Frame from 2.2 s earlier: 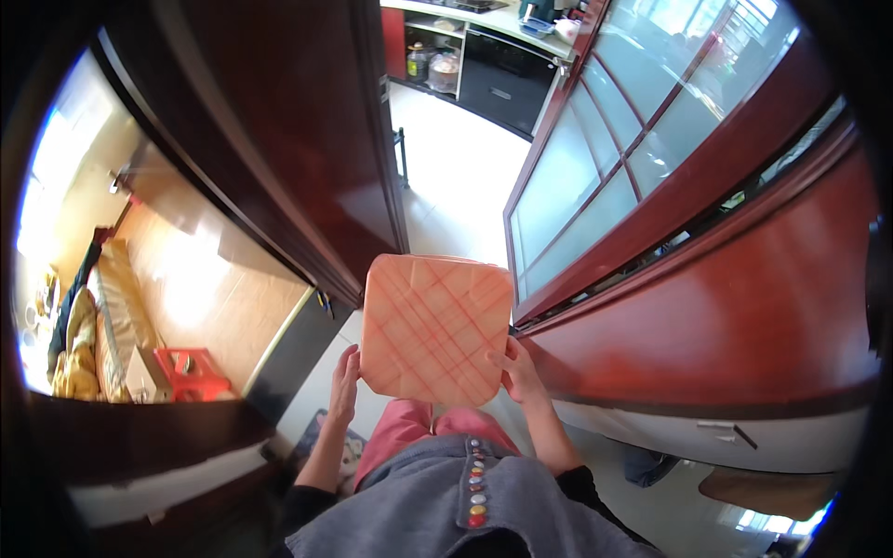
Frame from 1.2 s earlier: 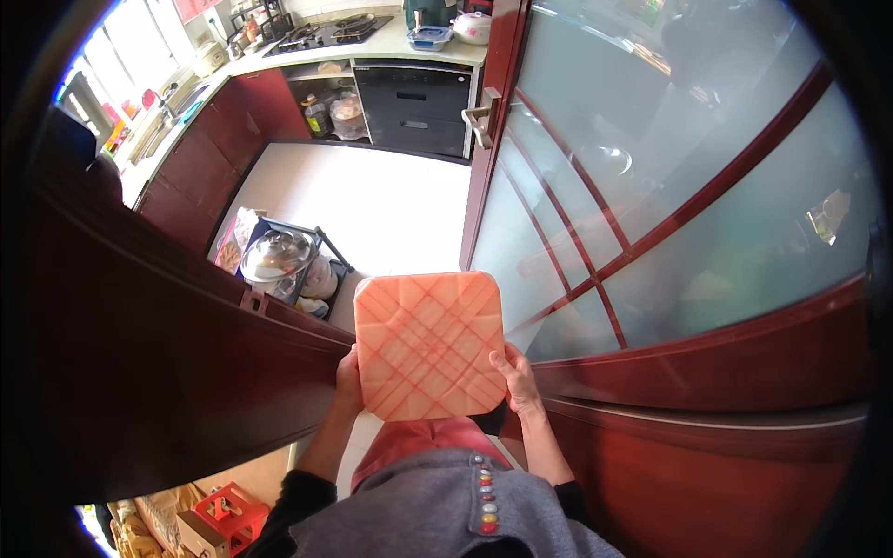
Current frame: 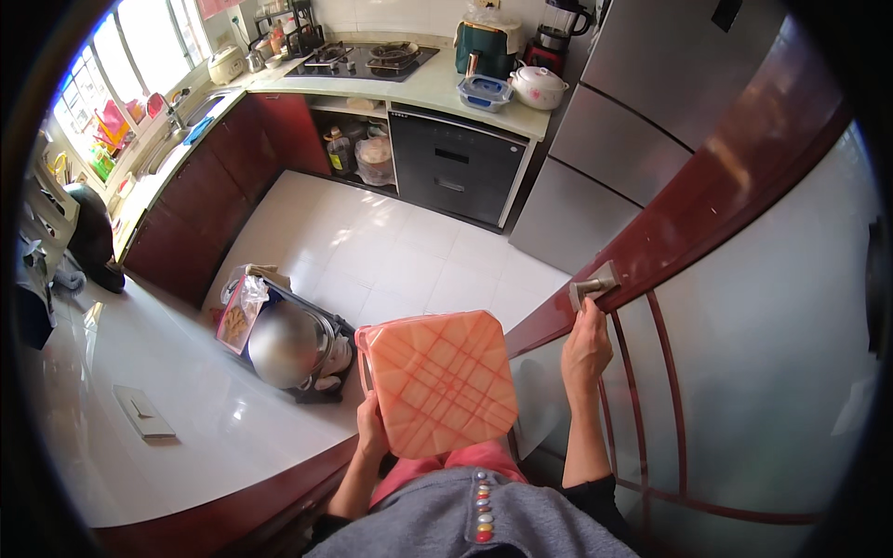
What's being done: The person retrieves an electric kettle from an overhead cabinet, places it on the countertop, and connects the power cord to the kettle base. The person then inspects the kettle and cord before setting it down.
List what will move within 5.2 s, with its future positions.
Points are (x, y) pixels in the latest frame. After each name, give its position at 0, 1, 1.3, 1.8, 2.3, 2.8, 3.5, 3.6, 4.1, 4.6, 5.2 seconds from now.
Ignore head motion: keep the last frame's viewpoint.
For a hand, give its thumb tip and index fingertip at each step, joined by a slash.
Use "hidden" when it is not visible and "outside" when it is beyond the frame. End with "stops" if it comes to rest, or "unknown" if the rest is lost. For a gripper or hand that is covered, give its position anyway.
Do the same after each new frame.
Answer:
orange plastic stool: (440, 382) (455, 258) (465, 226) (501, 226) (545, 234) (541, 235) (523, 258) (519, 264) (514, 276) (501, 289) (497, 307)
red-framed frosted glass door: (712, 363) (715, 401) (692, 425) (655, 420) (593, 489) (567, 541) outside outside outside outside outside
left hand: (373, 390)/(393, 387) (393, 259)/(414, 258) (412, 212)/(429, 220) (460, 198)/(464, 210) (524, 194)/(530, 208) (542, 195)/(544, 213) (540, 222)/(537, 237) (538, 227)/(535, 241) (542, 239)/(537, 257) (534, 256)/(528, 274) (523, 273)/(515, 282)
right hand: (582, 314)/(589, 300) (597, 300)/(602, 308) (601, 280)/(605, 288) (558, 267)/(575, 256) (555, 282)/(568, 286) (531, 302)/(535, 304) (501, 380)/(525, 404) (478, 409)/(492, 435) (422, 495)/(413, 501) (405, 512)/(401, 521) (383, 520)/(380, 525)

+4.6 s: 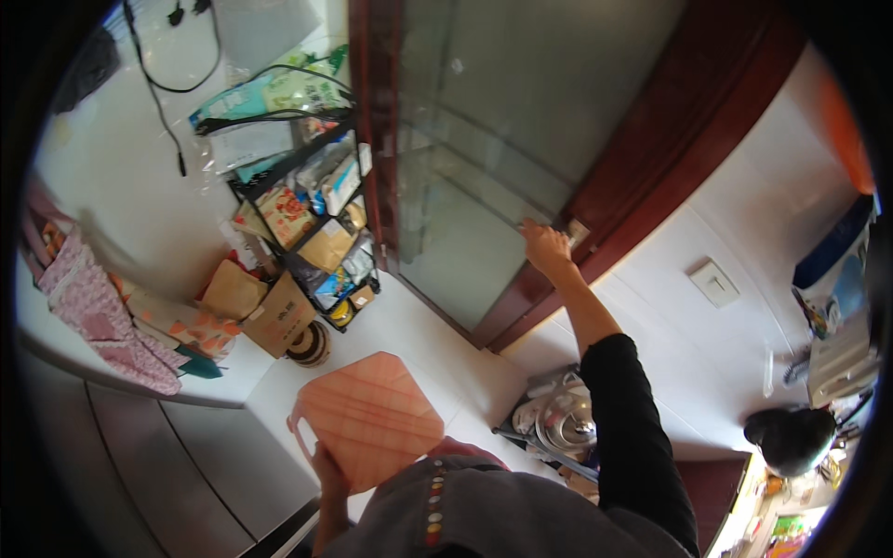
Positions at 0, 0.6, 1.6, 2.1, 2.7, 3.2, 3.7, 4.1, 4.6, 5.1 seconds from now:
orange plastic stool: (368, 420) (374, 410) (380, 430) (377, 462) (366, 481) (366, 477) (360, 473) stops
red-framed frosted glass door: (509, 139) (530, 107) (489, 198) stops
left hand: (321, 440)/(332, 427) (331, 435)/(343, 431) (346, 468)/(356, 457) (359, 506)/(370, 495) (349, 513)/(360, 505) (347, 507)/(359, 505) (366, 522)/(367, 524) (423, 541)/(429, 544) (361, 496)/(360, 494) (318, 492)/(316, 493)
right hand: (523, 232)/(527, 227) (538, 233)/(540, 230) (457, 324)/(461, 297) (389, 433)/(385, 428) (372, 460)/(370, 455) (376, 462)/(373, 455) (386, 454)/(389, 455) (429, 434)/(426, 430) (370, 229)/(369, 215) (327, 121)/(315, 97)

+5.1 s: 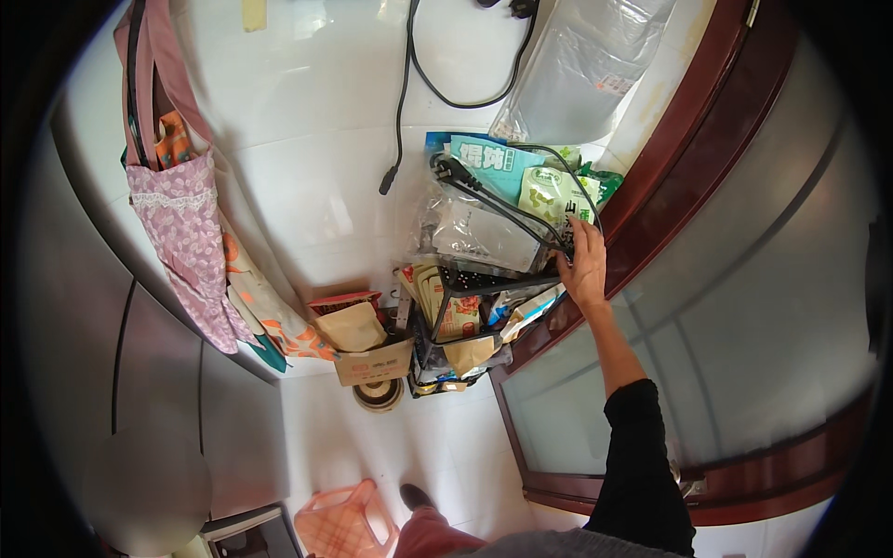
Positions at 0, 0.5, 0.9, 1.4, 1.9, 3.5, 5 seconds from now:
black power cord: (516, 209) (518, 187) (527, 172) (520, 158) (513, 175) (270, 489) outside
left hand: (315, 551)/(309, 546) (300, 551)/(290, 544) (297, 540)/(289, 533) (309, 544)/(298, 535) (314, 544)/(302, 535) (310, 507)/(235, 483) outside
right hand: (566, 252)/(573, 220) (577, 225)/(583, 187) (574, 201)/(578, 178) (573, 178)/(578, 178) (560, 195)/(564, 195) (291, 425)/(285, 426) (220, 542)/(191, 540)

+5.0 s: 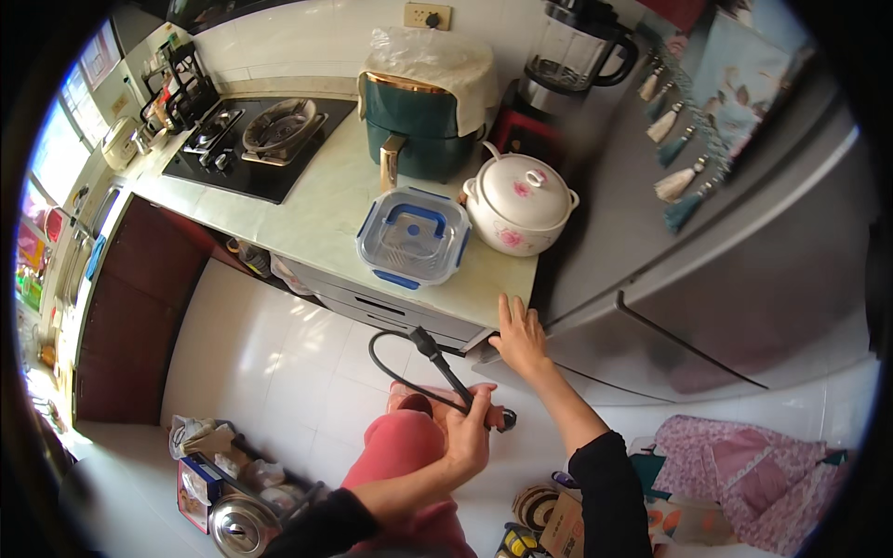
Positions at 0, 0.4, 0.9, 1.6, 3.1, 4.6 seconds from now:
black power cord: (446, 379) (450, 370) (440, 367) (286, 302) hidden hidden
left hand: (485, 390)/(493, 389) (496, 384)/(501, 380) (483, 378)/(491, 373) (437, 347)/(445, 321) unknown
right hand: (494, 342)/(507, 297) (501, 348)/(511, 303) (519, 346)/(516, 312) (464, 322)/(459, 303) unknown

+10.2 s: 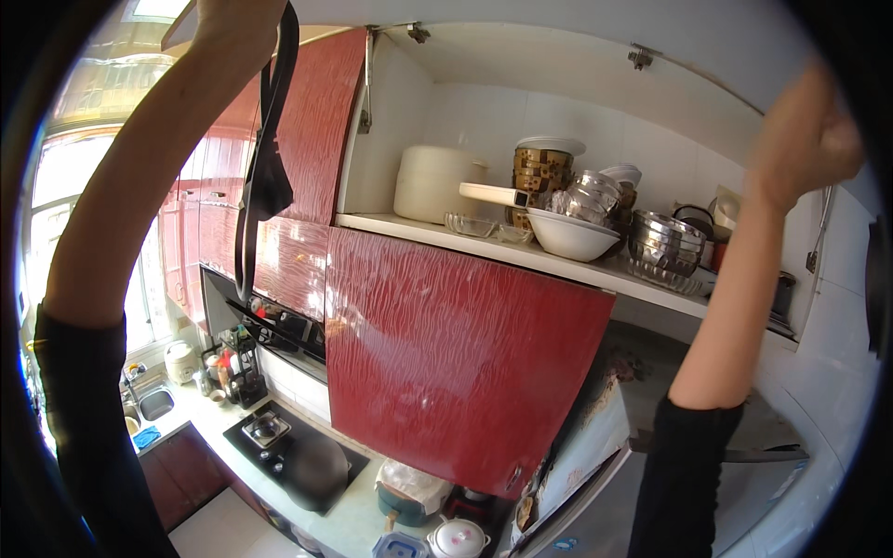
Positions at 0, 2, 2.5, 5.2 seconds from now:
black power cord: (268, 139) (235, 176) (221, 181) hidden
red lift-up cabinet door: (586, 17) (545, 57) (528, 53) hidden
cream electric kettle with long handle: (441, 186) (441, 186) (417, 184) (566, 264)

